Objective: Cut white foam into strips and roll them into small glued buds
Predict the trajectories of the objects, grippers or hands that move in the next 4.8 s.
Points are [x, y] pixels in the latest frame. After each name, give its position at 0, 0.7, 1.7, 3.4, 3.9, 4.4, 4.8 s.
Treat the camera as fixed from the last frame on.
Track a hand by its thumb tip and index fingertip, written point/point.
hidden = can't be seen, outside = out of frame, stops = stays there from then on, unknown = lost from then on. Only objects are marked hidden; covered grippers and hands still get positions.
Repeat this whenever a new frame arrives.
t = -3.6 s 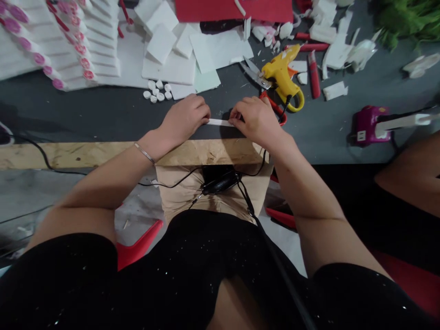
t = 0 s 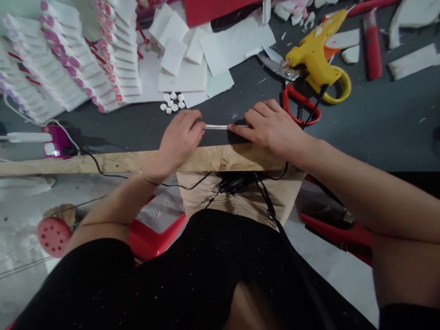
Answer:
black smartphone: hidden hidden hidden outside outside outside [221, 18]
left hand: [205, 132]/[208, 128] [240, 156]/[225, 127] [234, 157]/[223, 129] [246, 158]/[245, 129] [250, 157]/[246, 128] [249, 155]/[248, 125] [252, 157]/[247, 126]
right hand: [241, 130]/[226, 128] [240, 131]/[228, 127] [251, 124]/[246, 126] outside outside unknown

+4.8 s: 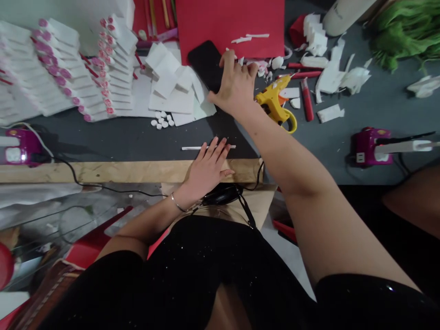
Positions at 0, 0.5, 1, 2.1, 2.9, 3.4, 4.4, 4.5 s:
black smartphone: [209, 66] [213, 77] [213, 77] [213, 77] [211, 70] [211, 58] [208, 96] [206, 99]
left hand: [233, 172]/[228, 146] [231, 171]/[229, 146] [229, 174]/[225, 148] [186, 150]/[189, 151] [184, 155]/[186, 152] [184, 155]/[187, 153] [192, 116]/[194, 104] [196, 121]/[192, 104]
right hand: [213, 95]/[215, 71] [230, 146]/[221, 136] [231, 157]/[227, 148] [231, 149]/[228, 153] [203, 93]/[221, 75] [207, 89]/[223, 59] [207, 101]/[215, 89] [211, 103]/[212, 91]

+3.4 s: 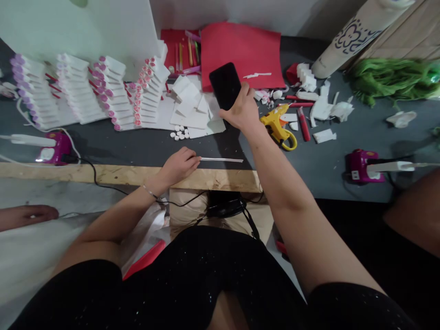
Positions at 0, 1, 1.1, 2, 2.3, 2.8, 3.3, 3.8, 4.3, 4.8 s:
thin white foam strip: [220, 159] [226, 156] [226, 156] [226, 156] [226, 156] [226, 156] [226, 156] [226, 156] [226, 156] [224, 151]
black smartphone: [227, 87] [224, 114] [223, 116] [227, 110] [227, 111] [226, 112] [227, 108] [229, 112] [254, 99] [297, 58]
left hand: [197, 163]/[199, 161] [207, 130]/[210, 120] [210, 134]/[208, 120] [206, 129]/[211, 118] [206, 129]/[211, 118] [206, 130]/[210, 118] [207, 129]/[209, 119] [207, 130]/[211, 120] [243, 144]/[244, 124] [220, 154]/[225, 136]
right hand: [220, 109]/[235, 88] [222, 119]/[227, 110] [225, 120]/[225, 112] [219, 138]/[224, 118] [218, 135]/[223, 117] [217, 135]/[224, 119] [239, 117]/[229, 113] [223, 138]/[231, 110] [240, 121]/[241, 108] [284, 77]/[301, 54]

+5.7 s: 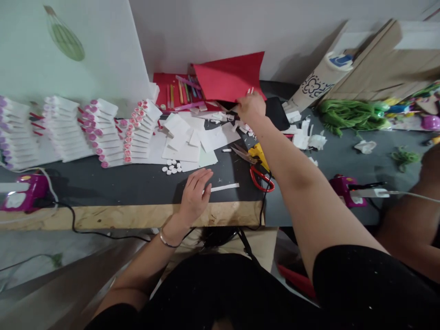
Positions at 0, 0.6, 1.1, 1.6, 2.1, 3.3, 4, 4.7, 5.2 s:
large red sheet: [230, 79] [228, 102] [263, 113] stops
smartphone in gold-tinted case: hidden hidden hidden hidden [239, 53] [217, 168] [215, 160] [214, 160] [210, 161]
small red rolled bundle: hidden hidden [214, 94] hidden hidden [234, 89] stops
left hand: [208, 184]/[215, 174] [210, 186]/[217, 177] [208, 185]/[215, 177] [207, 185]/[215, 177] [210, 152]/[221, 149] [197, 172]/[228, 172] [199, 168]/[217, 164] [198, 169]/[216, 165] [192, 168]/[213, 163]
right hand: [237, 109]/[236, 109] [217, 118]/[213, 102] [216, 98]/[217, 95] unknown

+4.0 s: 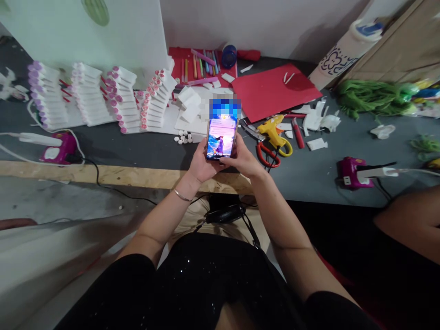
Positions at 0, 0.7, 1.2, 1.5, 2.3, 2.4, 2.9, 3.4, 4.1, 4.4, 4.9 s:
smartphone in gold-tinted case: [223, 129] [222, 130] [218, 130] [217, 132] [213, 133] [213, 133] [208, 132] [207, 133] stops
left hand: [207, 137]/[225, 137] [206, 139]/[223, 137] [200, 138]/[221, 135] [198, 139]/[219, 136] [196, 138]/[217, 137] [196, 138]/[216, 137] [193, 138]/[214, 133] [193, 138]/[212, 135] stops
right hand: [217, 160]/[222, 131] [231, 134]/[220, 135] [227, 137]/[219, 133] [213, 160]/[219, 131] [224, 137]/[217, 137] [223, 138]/[216, 137] [215, 153]/[210, 141] [212, 152]/[208, 141] [211, 140]/[208, 139] [221, 139]/[218, 129] [224, 139]/[218, 125]

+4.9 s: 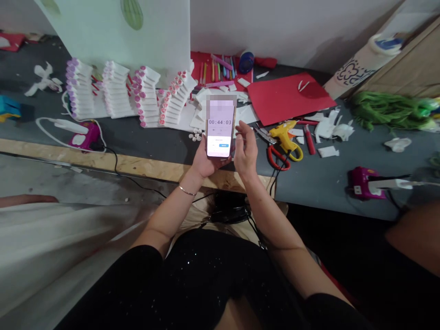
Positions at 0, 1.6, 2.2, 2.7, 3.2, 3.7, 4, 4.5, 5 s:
thin white foam strip: hidden [233, 158] [233, 158] [233, 158] [233, 158] [242, 161] stops
smartphone in gold-tinted case: [220, 128] [220, 128] [255, 114] [293, 72] [287, 75] [294, 78] stops
left hand: [204, 135]/[225, 133] [204, 134]/[226, 133] [231, 125]/[259, 135] [224, 123]/[229, 135] [240, 143]/[238, 149] [239, 161]/[238, 163] [237, 160]/[237, 163] [231, 162]/[233, 162] [229, 160]/[228, 161]
right hand: [238, 138]/[233, 124] [244, 134]/[232, 128] [276, 101]/[242, 108] [292, 46]/[291, 67] [285, 47]/[295, 60] [246, 161]/[242, 160] [248, 161]/[244, 164] [248, 164]/[243, 166] [246, 160]/[244, 162]

